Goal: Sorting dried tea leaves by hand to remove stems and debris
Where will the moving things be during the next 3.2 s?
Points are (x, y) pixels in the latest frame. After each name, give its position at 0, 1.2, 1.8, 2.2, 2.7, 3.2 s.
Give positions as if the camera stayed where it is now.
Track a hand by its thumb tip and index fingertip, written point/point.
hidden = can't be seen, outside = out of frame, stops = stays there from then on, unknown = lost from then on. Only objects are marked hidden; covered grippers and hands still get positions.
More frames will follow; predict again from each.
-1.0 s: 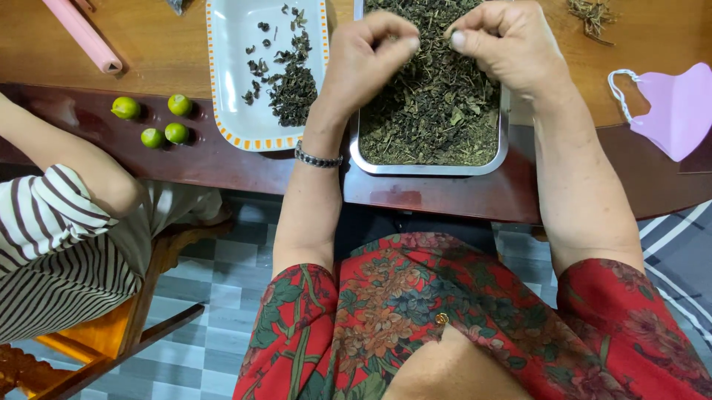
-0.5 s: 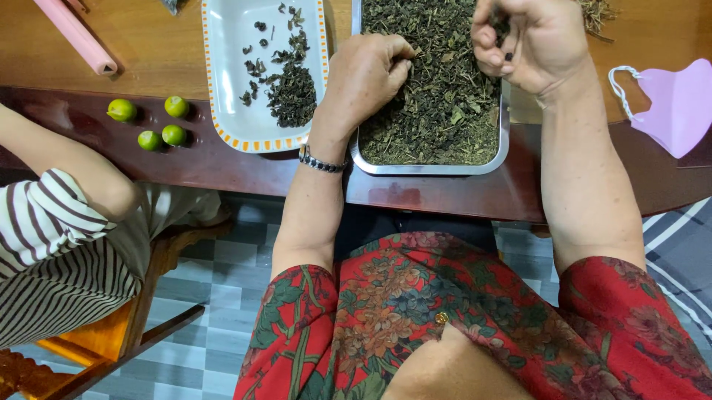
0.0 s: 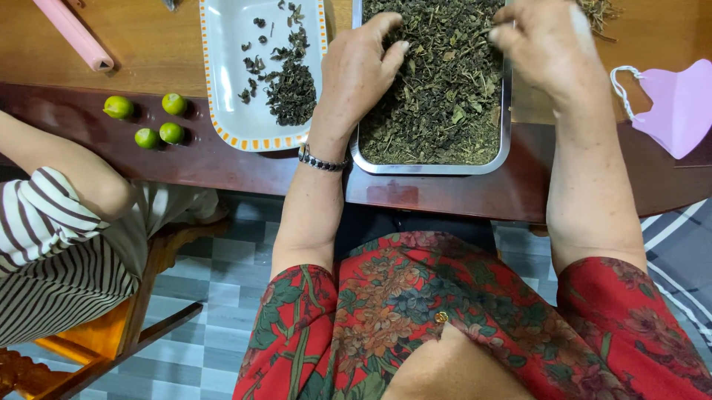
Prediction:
dried tea leaf with stem: hidden (424, 74) (430, 78) (449, 39) (469, 15) (456, 25)
left hand: (403, 44)/(398, 22) (423, 76)/(413, 68) (417, 84)/(414, 65) (415, 72)/(410, 74) (430, 64)/(428, 57) (442, 72)/(443, 51)
right hand: (492, 32)/(493, 24) (423, 77)/(449, 75) (433, 78)/(443, 76) (449, 34)/(445, 47) (458, 20)/(474, 37) (450, 26)/(470, 39)

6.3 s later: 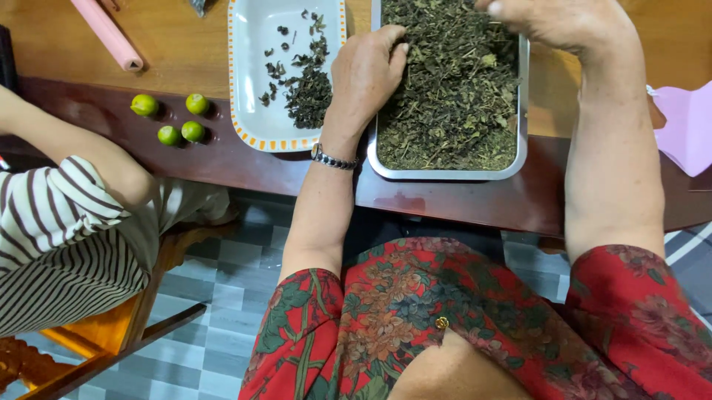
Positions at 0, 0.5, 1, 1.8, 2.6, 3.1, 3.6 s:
thin dried tea stem: hidden hidden hidden hidden (450, 78) (464, 61) (479, 36)
left hand: (402, 47)/(403, 36) (391, 47)/(376, 48) (410, 43)/(415, 32) (418, 47)/(422, 39) (421, 48)/(424, 42) (429, 55)/(432, 51) (431, 60)/(432, 59)
right hand: (484, 17)/(472, 12) (505, 15)/(493, 13) unknown

